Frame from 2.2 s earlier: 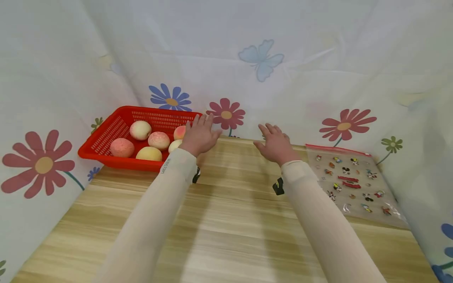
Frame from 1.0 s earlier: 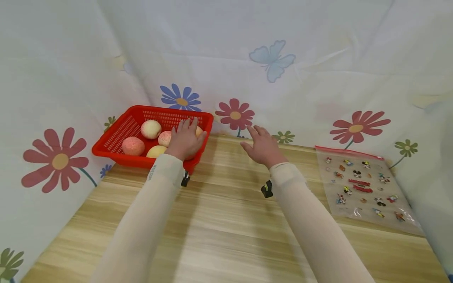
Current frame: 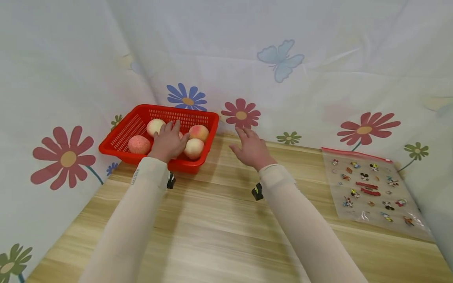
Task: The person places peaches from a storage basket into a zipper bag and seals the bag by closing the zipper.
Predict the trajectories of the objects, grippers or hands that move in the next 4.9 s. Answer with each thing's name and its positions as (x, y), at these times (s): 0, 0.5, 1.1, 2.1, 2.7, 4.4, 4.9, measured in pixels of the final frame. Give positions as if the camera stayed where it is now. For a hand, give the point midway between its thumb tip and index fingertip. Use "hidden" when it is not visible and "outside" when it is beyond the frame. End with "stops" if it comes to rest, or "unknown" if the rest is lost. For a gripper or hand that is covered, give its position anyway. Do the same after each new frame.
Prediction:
red plastic basket: (161, 136) (161, 136) (161, 136) (161, 136) (161, 136) (174, 140) (181, 141)
left hand: (181, 129) (172, 129) (159, 131) (130, 134) (119, 141) (120, 141) (126, 142)
right hand: (229, 137) (223, 138) (217, 140) (203, 141) (196, 144) (213, 147) (219, 148)

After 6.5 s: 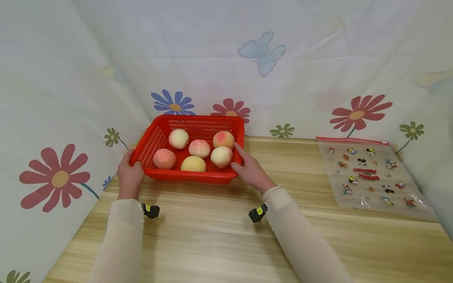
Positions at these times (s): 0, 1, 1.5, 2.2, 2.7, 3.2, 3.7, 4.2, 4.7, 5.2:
red plastic basket: (190, 148) (204, 148) (211, 149) (221, 148) (228, 148) stops
left hand: (132, 154) (146, 154) (153, 154) (165, 153) (170, 153) stops
right hand: (229, 152) (243, 153) (251, 154) (262, 153) (267, 152) (271, 152) (283, 150) (324, 144) (348, 152) (350, 171)

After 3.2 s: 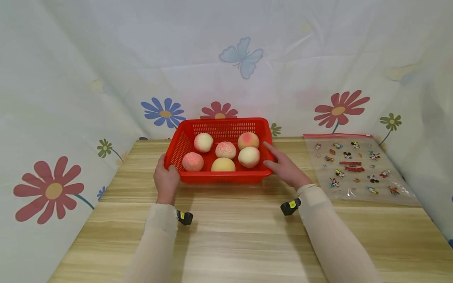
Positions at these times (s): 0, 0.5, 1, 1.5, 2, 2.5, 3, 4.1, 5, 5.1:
right hand: (258, 151) (270, 149) (308, 140) (333, 146) (336, 165) (335, 170) (335, 170) (330, 177) (334, 174) (334, 174)

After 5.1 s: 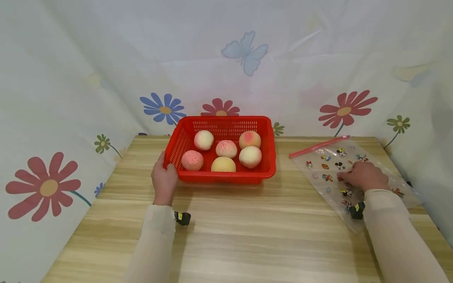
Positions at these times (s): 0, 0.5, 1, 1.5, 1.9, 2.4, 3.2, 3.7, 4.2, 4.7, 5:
clear cartoon-print zipper bag: (354, 175) (352, 175) (348, 174) (346, 175) (345, 175) (344, 174) (341, 172) (341, 173) (340, 170) (338, 168) (338, 165)
right hand: (337, 176) (335, 178) (331, 173) (331, 171) (328, 177) (327, 177) (326, 169) (324, 179) (324, 176) (322, 172) (322, 172)

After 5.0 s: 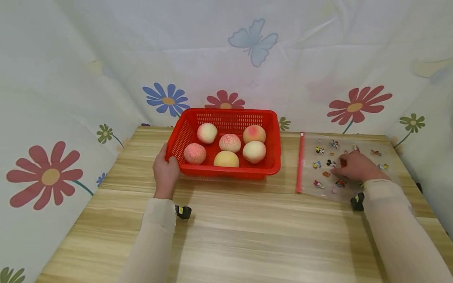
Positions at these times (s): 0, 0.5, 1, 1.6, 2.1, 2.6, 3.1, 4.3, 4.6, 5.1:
left hand: (166, 149) (166, 149) (166, 149) (166, 149) (169, 148) (179, 145) (201, 146) (245, 148) (260, 148) (279, 147)
right hand: (328, 170) (328, 165) (330, 161) (330, 162) (320, 156) (309, 154) (299, 153) (300, 152) (303, 150) (309, 146)

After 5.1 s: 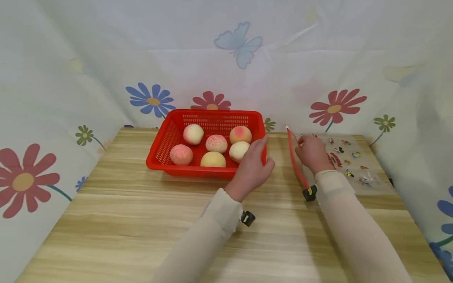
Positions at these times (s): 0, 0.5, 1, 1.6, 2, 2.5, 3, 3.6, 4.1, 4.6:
clear cartoon-print zipper bag: (333, 160) (335, 159) (330, 159) (330, 160) (328, 158) (331, 155) (333, 154) (321, 150) (314, 149) (309, 148)
left hand: (265, 147) (278, 145) (290, 145) (295, 148) (292, 147) (285, 145) (285, 144) (280, 141) (265, 136) (249, 138)
right hand: (293, 145) (298, 140) (296, 139) (297, 139) (305, 137) (330, 131) (336, 129) (321, 132) (311, 129) (306, 126)

